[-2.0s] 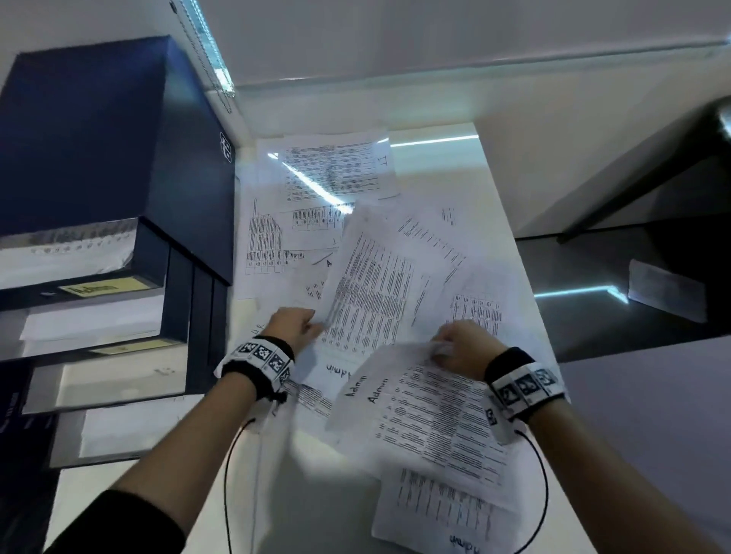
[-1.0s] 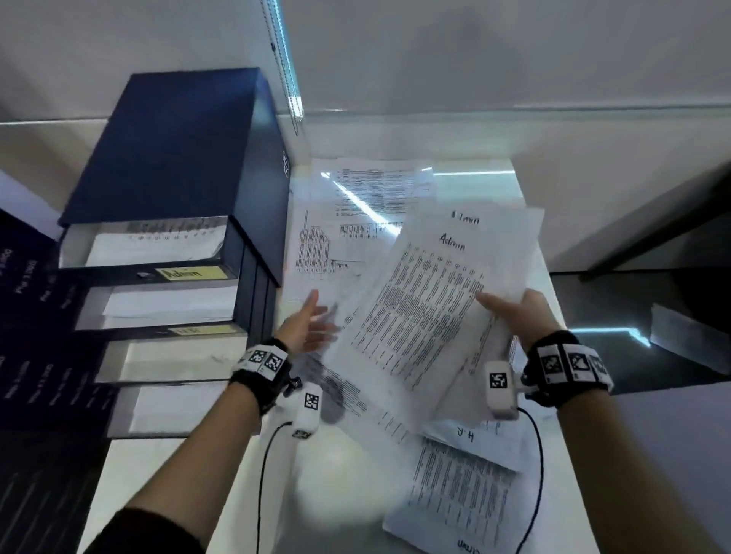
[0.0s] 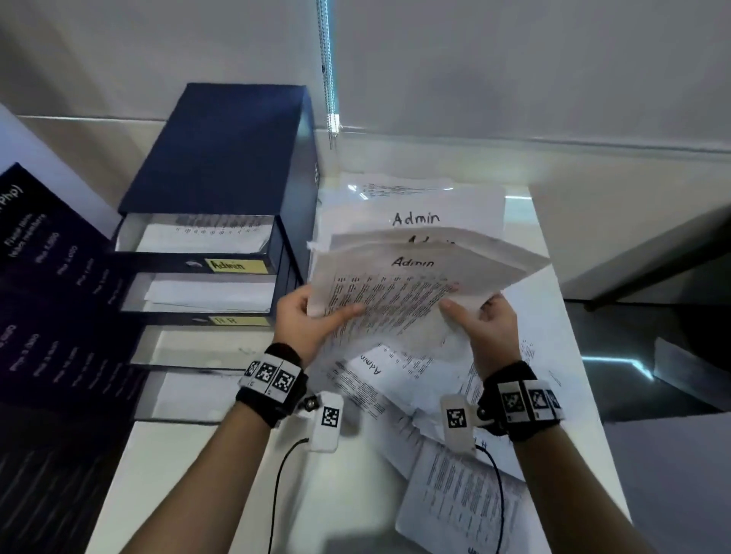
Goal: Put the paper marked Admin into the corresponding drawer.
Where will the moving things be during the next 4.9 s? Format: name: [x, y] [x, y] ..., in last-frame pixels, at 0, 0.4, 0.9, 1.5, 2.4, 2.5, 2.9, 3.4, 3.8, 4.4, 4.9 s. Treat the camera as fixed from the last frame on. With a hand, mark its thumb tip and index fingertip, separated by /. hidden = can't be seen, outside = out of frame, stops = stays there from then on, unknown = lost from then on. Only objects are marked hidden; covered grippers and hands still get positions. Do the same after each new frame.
stack of printed sheets marked Admin: [405, 291] [414, 302] [363, 335] [196, 338] [183, 261] [197, 268] [202, 235] [224, 238] [200, 237] stops
stack of printed sheets marked Admin: [405, 368] [405, 368] [405, 368] [405, 368] [405, 368] [405, 368] [405, 368] [405, 368] [410, 323] [394, 319] [379, 299]
left hand: [359, 312]/[344, 294] [375, 321]/[364, 309] [314, 302]/[310, 288] [111, 352]/[97, 321] [63, 259]/[110, 253] [117, 282]/[133, 256] [147, 243]/[152, 234] [166, 227]/[166, 225] [338, 301]/[344, 295] [363, 338]/[339, 320] [346, 268]/[350, 265]
right hand: [446, 306]/[459, 288] [431, 341]/[440, 336] [404, 316]/[415, 297] [241, 299]/[258, 256] [248, 242]/[252, 233] [230, 238]/[243, 233] [241, 233]/[241, 227] [322, 230]/[323, 231] [435, 349]/[472, 351] [409, 368]/[413, 368] [383, 279]/[390, 258]

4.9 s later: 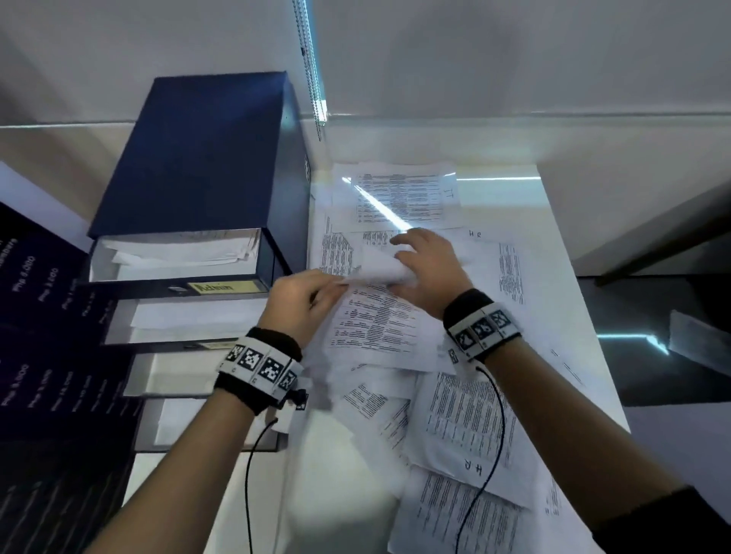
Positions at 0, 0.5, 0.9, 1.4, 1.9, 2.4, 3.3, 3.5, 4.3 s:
stack of printed sheets marked Admin: [383, 314] [428, 294] [470, 353] [499, 363] [474, 390] [449, 399] [456, 378] [469, 371] [453, 308]
left hand: [344, 285]/[348, 281] [330, 274]/[320, 263] [339, 283]/[333, 268] [409, 349]/[394, 323] [438, 354]/[430, 346] [416, 361]/[402, 362] [415, 356]/[405, 368] [417, 350]/[416, 361] [425, 327]/[387, 285]
right hand: [386, 290]/[391, 266] [458, 252]/[485, 276] [508, 328]/[522, 338] [561, 350]/[558, 360] [532, 354]/[535, 353] [470, 392]/[480, 388] [483, 366]/[497, 353] [510, 361]/[514, 372] [496, 315]/[496, 311]

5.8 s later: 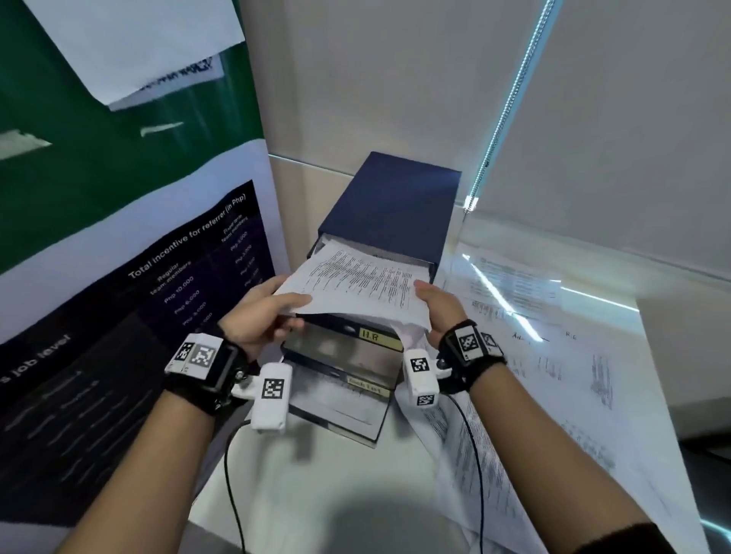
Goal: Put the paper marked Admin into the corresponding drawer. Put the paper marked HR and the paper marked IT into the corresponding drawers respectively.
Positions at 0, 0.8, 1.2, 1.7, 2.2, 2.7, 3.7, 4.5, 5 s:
stack of printed sheets marked Admin: [360, 283] [377, 263] [369, 261] stops
printed sheets marked HR: [506, 358] [506, 358] [506, 358] [506, 358] [517, 370] [506, 419] [509, 372] [426, 346] [280, 390]
printed sheet marked IT: [497, 463] [497, 463] [497, 463] [530, 424] [552, 441] [600, 424] [588, 417] [583, 368] [340, 444]
left hand: [307, 300]/[309, 285] [342, 255]/[333, 232] [483, 340]/[497, 340] [460, 386]/[446, 380] [490, 397]/[472, 373] [463, 414]/[465, 382] [475, 361]/[470, 371] [373, 313]/[376, 282] [265, 358]/[274, 335]
right hand: [414, 293]/[412, 290] [426, 264]/[423, 266] [538, 423]/[554, 424] [536, 440]/[542, 442] [555, 462]/[562, 468] [631, 452]/[626, 455] [596, 444]/[609, 456] [599, 358]/[594, 355] [391, 401]/[386, 391]

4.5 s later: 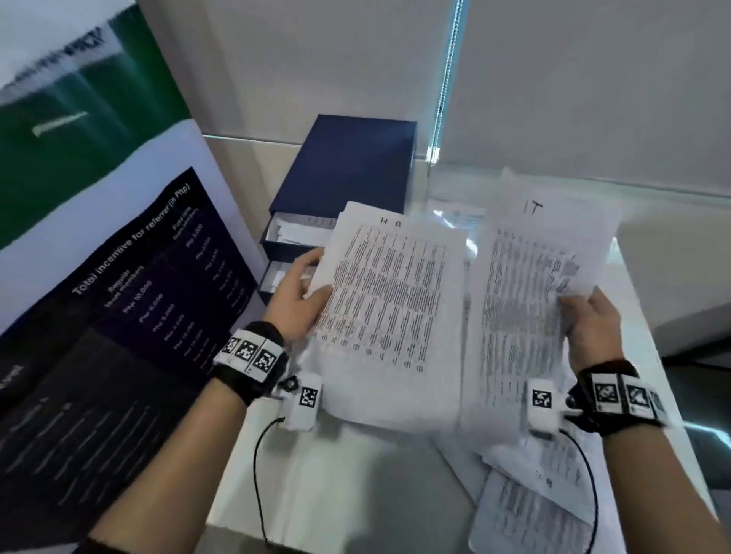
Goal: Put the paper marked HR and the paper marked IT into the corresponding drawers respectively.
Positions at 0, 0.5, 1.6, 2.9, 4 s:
printed sheets marked HR: [386, 314] [253, 381] [315, 303] [318, 291] [320, 287]
printed sheet marked IT: [531, 314] [325, 421] [412, 328] [346, 487] [282, 459]
left hand: [328, 289]/[326, 256] [225, 355]/[232, 329] [262, 272]/[267, 259] [272, 274]/[249, 270] [234, 361]/[222, 372]
right hand: [566, 296]/[560, 293] [362, 375]/[357, 366] [463, 295]/[456, 282] [373, 451]/[369, 435] [320, 442]/[320, 451]

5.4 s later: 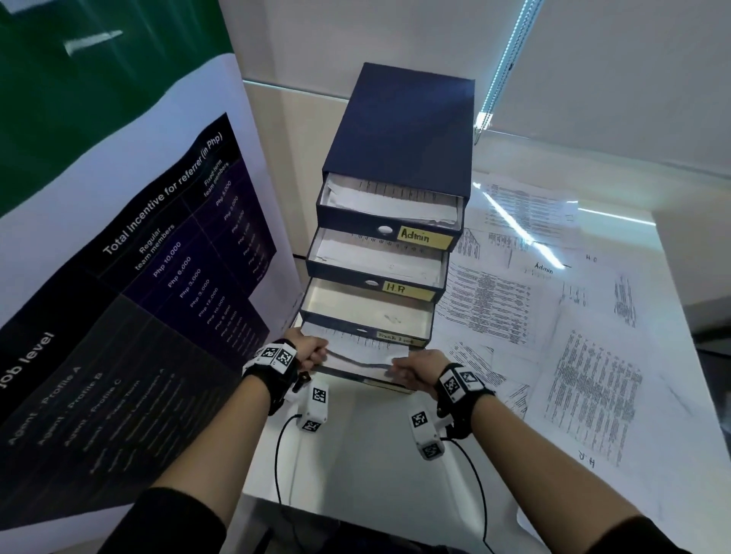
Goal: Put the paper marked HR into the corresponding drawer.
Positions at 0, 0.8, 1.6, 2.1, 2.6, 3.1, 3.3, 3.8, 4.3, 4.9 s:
stack of printed sheets marked HR: [594, 394] [600, 395] [665, 407] [602, 369] [617, 379] [646, 405] [611, 417] [605, 427] [606, 429] [611, 421]
left hand: [324, 346]/[320, 348] [509, 369]/[495, 359] [584, 378]/[577, 363] [523, 344]/[499, 343] [529, 385]/[521, 375] [489, 373]/[485, 363] [503, 382]/[498, 376] [541, 403]/[519, 385] [532, 385]/[502, 377] [521, 371]/[513, 376]
right hand: [394, 362]/[394, 370] [627, 409]/[670, 418] [618, 374]/[623, 325] [605, 381]/[606, 403] [605, 404]/[617, 425] [653, 428]/[661, 453] [619, 436]/[624, 447] [617, 424]/[636, 413] [597, 406]/[600, 406] [613, 413]/[631, 425]

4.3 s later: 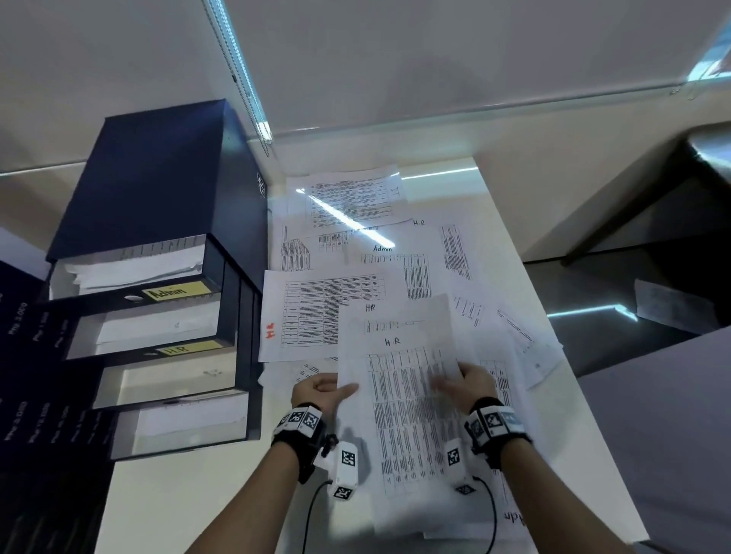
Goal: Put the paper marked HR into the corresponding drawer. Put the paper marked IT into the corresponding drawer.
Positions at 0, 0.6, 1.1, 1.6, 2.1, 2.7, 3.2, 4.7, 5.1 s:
stack of printed sheets marked HR: [409, 414] [416, 403] [420, 394] [418, 266] [393, 321] [215, 379] [143, 382] [154, 326] [154, 326]
printed sheet marked IT: hidden hidden hidden [416, 403] [416, 403] [416, 403] [416, 403] [411, 389] [422, 369]
left hand: [361, 386]/[342, 385] [358, 372]/[347, 382] [361, 369]/[355, 370] [357, 285]/[354, 275] [354, 335]/[348, 323] [120, 382]/[114, 359] [19, 463]/[35, 439] [358, 368]/[345, 356] [360, 357]/[359, 368]
right hand: [431, 380]/[438, 377] [451, 379]/[465, 385] [449, 367]/[457, 376] [431, 303]/[444, 294] [427, 338]/[434, 324] [223, 387]/[219, 336] [153, 376]/[155, 356] [428, 373]/[461, 348] [448, 335]/[455, 337]

